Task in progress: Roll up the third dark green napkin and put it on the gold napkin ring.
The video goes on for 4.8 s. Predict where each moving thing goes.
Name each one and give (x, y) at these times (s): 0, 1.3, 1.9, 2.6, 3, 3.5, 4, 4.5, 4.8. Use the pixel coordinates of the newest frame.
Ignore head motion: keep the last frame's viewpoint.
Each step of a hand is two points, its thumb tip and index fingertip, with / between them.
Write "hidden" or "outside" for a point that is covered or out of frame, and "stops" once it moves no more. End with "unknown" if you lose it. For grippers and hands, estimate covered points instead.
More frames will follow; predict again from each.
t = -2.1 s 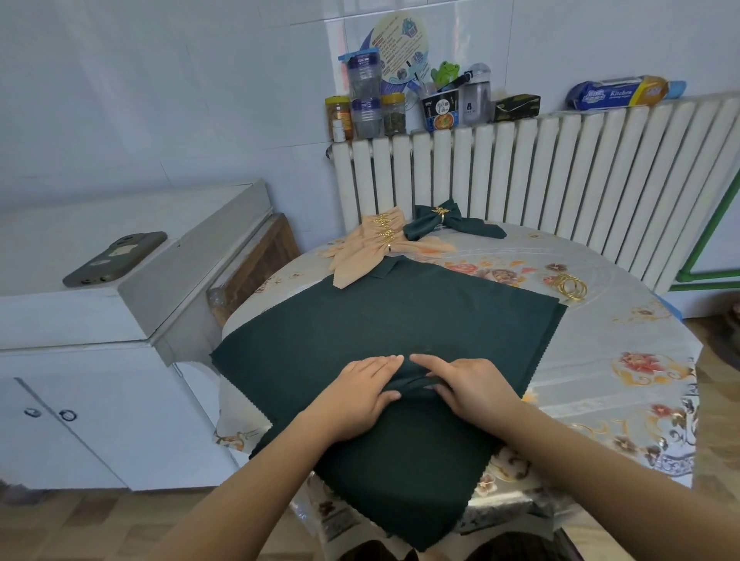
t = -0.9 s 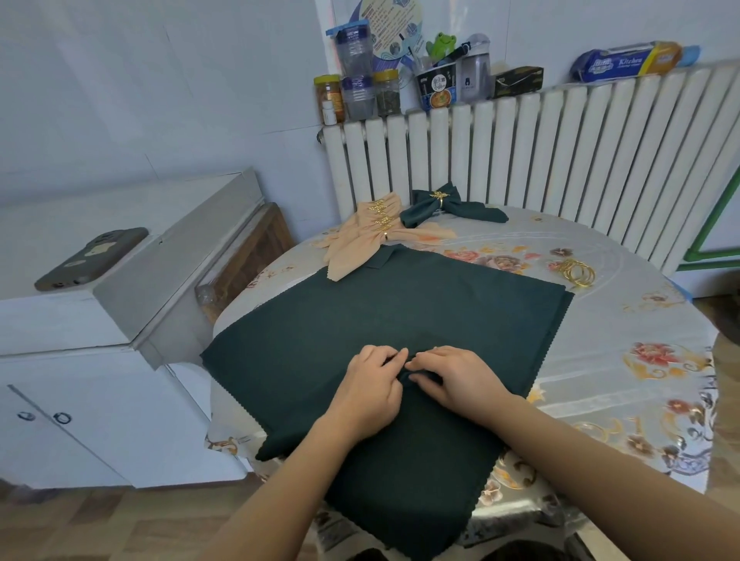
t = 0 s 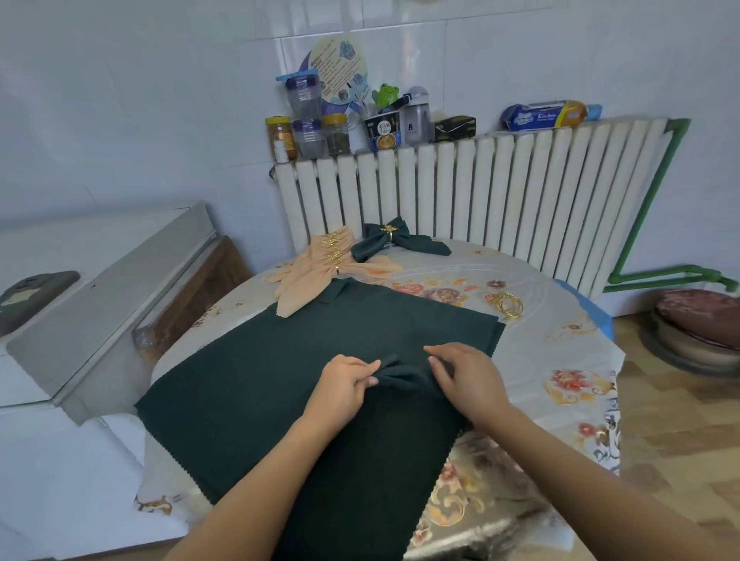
dark green napkin: (393, 376) (402, 338) (409, 340) (410, 345) (412, 346) (423, 352) (423, 371) (425, 376) (424, 377)
gold leaf napkin ring: hidden (487, 330) (480, 335) (481, 345) (466, 352) (451, 352) (453, 367) (450, 369) (446, 367)
left hand: (371, 371)/(379, 356) (374, 345)/(378, 327) (386, 343)/(394, 326) (384, 344)/(397, 333) (389, 345)/(405, 334) (413, 352)/(422, 337) (414, 368)/(433, 337) (415, 371)/(438, 353) (416, 376)/(436, 377)
right hand: (436, 352)/(428, 342) (482, 340)/(488, 341) (470, 347)/(473, 329) (466, 359)/(469, 334) (454, 366)/(451, 335) (437, 365)/(446, 332) (440, 384)/(439, 347) (440, 387)/(448, 352) (440, 388)/(445, 358)

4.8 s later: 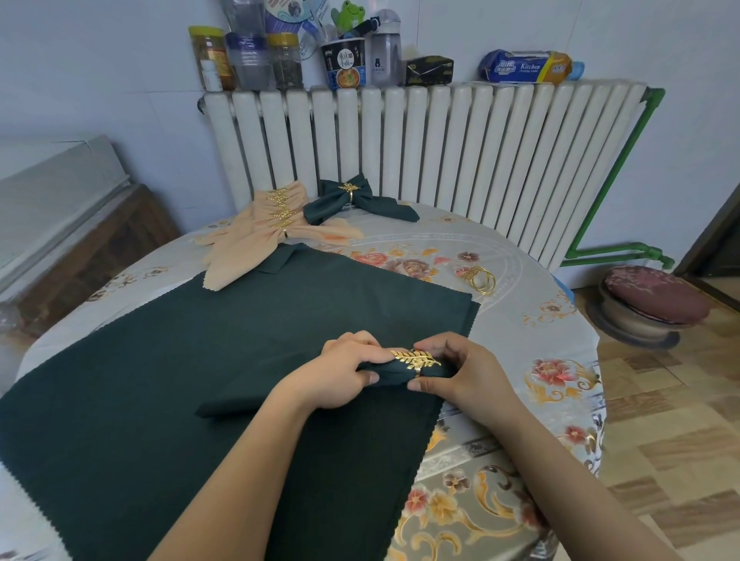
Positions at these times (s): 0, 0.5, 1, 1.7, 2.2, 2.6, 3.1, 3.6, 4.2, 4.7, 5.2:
dark green napkin: (387, 371) (385, 369) (387, 368) (389, 368) (380, 368) (359, 360) (359, 353) (362, 364) (356, 345) (350, 328) (367, 344)
gold leaf napkin ring: (415, 360) (410, 358) (409, 360) (389, 357) (365, 357) (363, 353) (367, 343) (369, 356) (352, 331) (347, 313) (363, 332)
left hand: (376, 370)/(402, 371) (403, 388)/(412, 344) (416, 382)/(411, 349) (403, 381)/(393, 350) (378, 381)/(373, 329) (363, 371)/(360, 344) (363, 348)/(345, 366) (368, 374)/(339, 365) (360, 335)/(345, 315) (356, 320)/(341, 300) (373, 345)/(364, 317)
right hand: (407, 386)/(414, 349) (399, 384)/(410, 355) (410, 382)/(414, 352) (413, 378)/(420, 349) (407, 382)/(409, 339) (354, 363)/(353, 343) (362, 349)/(366, 338) (368, 362)/(394, 307) (390, 357)/(380, 327) (392, 343)/(390, 334) (401, 318)/(411, 295)

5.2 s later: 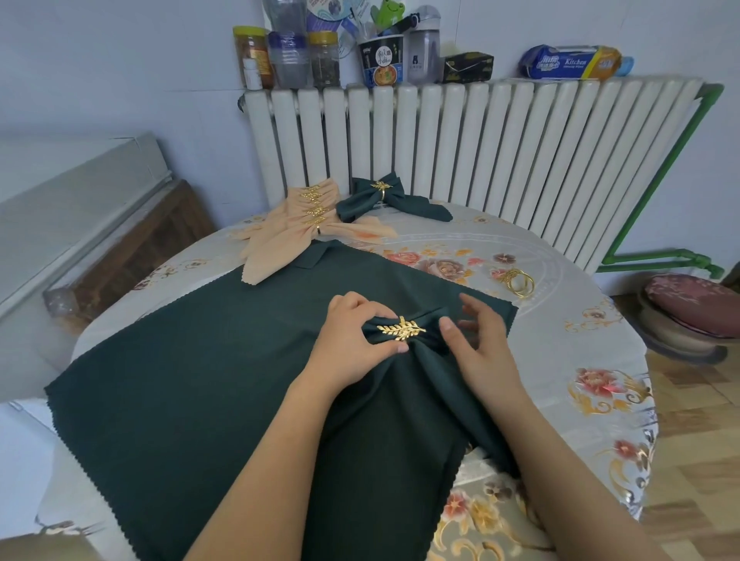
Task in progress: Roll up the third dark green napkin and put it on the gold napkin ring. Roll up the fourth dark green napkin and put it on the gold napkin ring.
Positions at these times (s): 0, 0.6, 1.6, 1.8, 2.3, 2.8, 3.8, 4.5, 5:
dark green napkin: (410, 342) (430, 332) (399, 257) (389, 226) (387, 192) (386, 203) stops
gold leaf napkin ring: (401, 331) (435, 318) (400, 245) (391, 215) (387, 185) (387, 192) stops
dark green napkin: (287, 364) (287, 364) (287, 364) (287, 364) (287, 364) (287, 364) (339, 371) (321, 525) (366, 507)
left hand: (411, 344)/(402, 316) (395, 327)/(402, 343) (351, 246)/(357, 234) (348, 219)/(354, 205) (366, 201)/(363, 179) (370, 215)/(365, 194) (336, 367)/(324, 338) (260, 454)/(253, 471) (299, 378)/(298, 385)
right hand: (440, 318)/(450, 295) (468, 304)/(457, 317) (435, 235)/(425, 226) (425, 206)/(419, 199) (408, 189)/(415, 182) (403, 205)/(415, 191) (379, 346)/(374, 325) (413, 432)/(422, 452) (449, 385)/(445, 373)

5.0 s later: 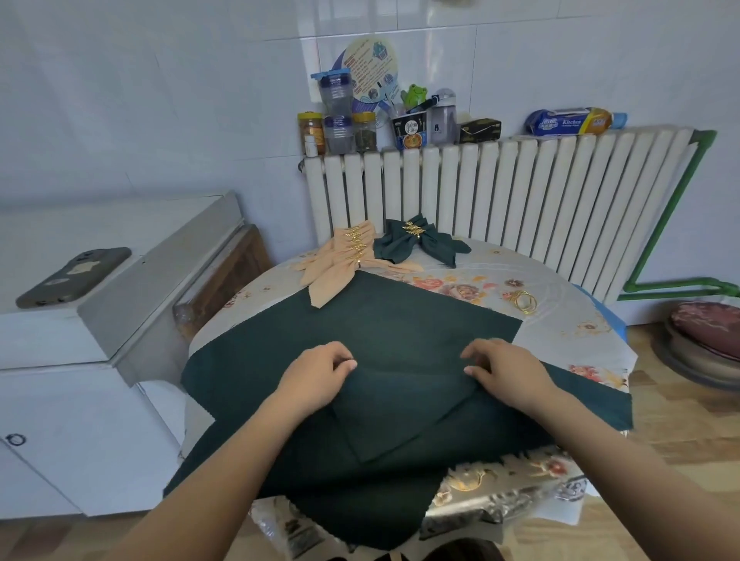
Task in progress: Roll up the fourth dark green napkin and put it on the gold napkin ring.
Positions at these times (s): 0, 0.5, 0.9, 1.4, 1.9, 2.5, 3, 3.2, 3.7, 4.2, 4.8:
dark green napkin: (405, 411) (396, 436) (397, 420) (393, 420) (400, 421) stops
left hand: (355, 360)/(354, 366) (373, 407)/(379, 394) (369, 335)/(359, 347) (361, 317)/(354, 308) (383, 297)/(377, 296) (387, 292)/(381, 298) (384, 303)/(388, 300) (386, 305)/(388, 307) (401, 312)/(398, 303) (392, 321)/(395, 315) (398, 326)/(394, 313)
right hand: (461, 368)/(458, 360) (406, 409)/(410, 405) (416, 316)/(424, 330) (403, 309)/(407, 305) (419, 295)/(423, 304) (425, 295)/(424, 301) (417, 300)/(405, 294) (415, 300)/(403, 302) (402, 305)/(401, 296) (409, 314)/(405, 316) (406, 318)/(405, 307)

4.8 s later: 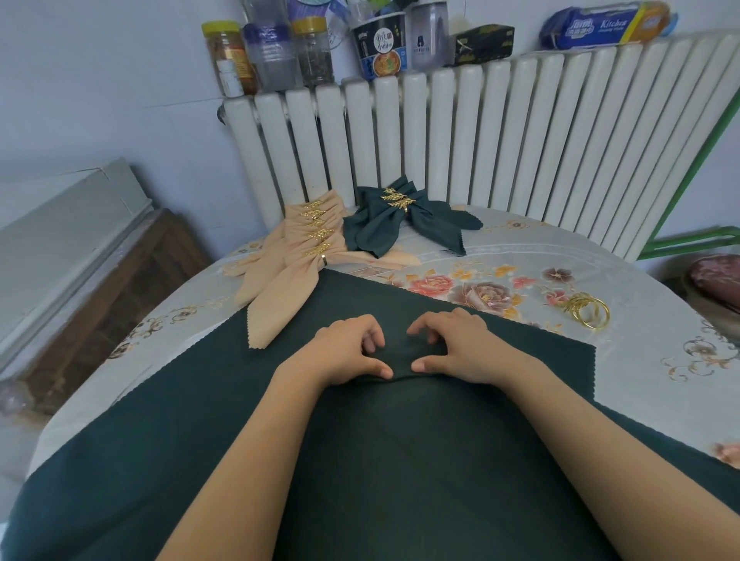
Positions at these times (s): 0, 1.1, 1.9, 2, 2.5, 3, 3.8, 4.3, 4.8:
dark green napkin: (399, 457) (400, 483) (401, 463) (402, 466) (406, 460) (406, 437) (403, 417) (408, 445) (391, 442)
left hand: (394, 373)/(386, 350) (386, 402)/(368, 396) (342, 413)/(354, 410) (348, 427)/(356, 420) (372, 417)/(354, 393) (368, 420)/(352, 415) (369, 407)/(359, 404) (382, 417)/(361, 432) (385, 421)/(380, 376)
right hand: (406, 359)/(403, 337) (421, 389)/(432, 372) (429, 398)/(430, 391) (430, 412)/(428, 400) (434, 405)/(441, 368) (437, 404)/(444, 398) (438, 384)/(442, 383) (430, 421)/(460, 431) (396, 434)/(392, 430)

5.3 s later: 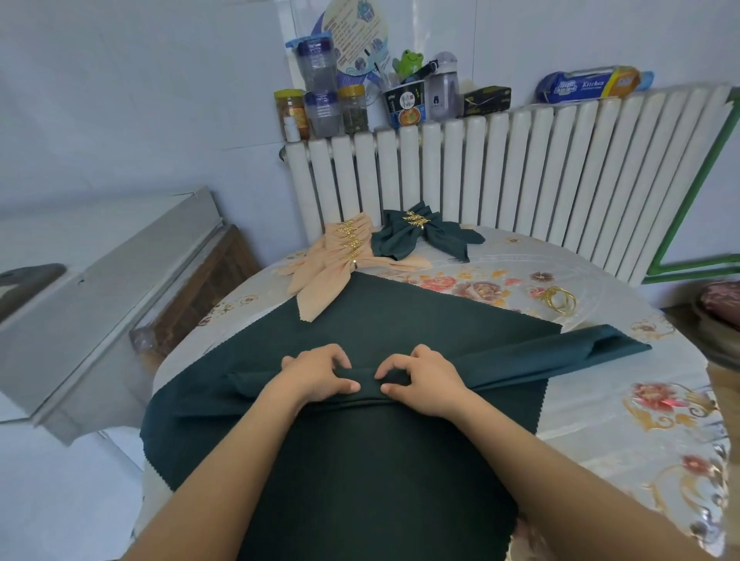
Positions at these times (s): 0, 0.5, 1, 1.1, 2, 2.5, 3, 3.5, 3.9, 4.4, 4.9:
dark green napkin: (370, 385) (371, 385) (383, 407) (382, 411) (423, 412) (430, 408) (438, 403) (449, 397) (452, 402) (419, 429) (411, 410)
left hand: (359, 381)/(351, 363) (360, 382)/(354, 367) (385, 422)/(388, 396) (394, 428)/(381, 389) (404, 402)/(405, 365) (404, 398)/(402, 363) (406, 400)/(408, 367) (406, 401)/(409, 367) (402, 401)/(409, 369) (399, 362)/(411, 371) (392, 407)/(408, 374)
right hand: (378, 382)/(374, 375) (380, 379)/(376, 370) (377, 389)/(384, 389) (376, 398)/(387, 398) (422, 396)/(409, 376) (435, 404)/(443, 391) (450, 384)/(444, 361) (453, 372)/(479, 354) (435, 354)/(440, 354) (411, 414)/(412, 380) (430, 409)/(430, 393)

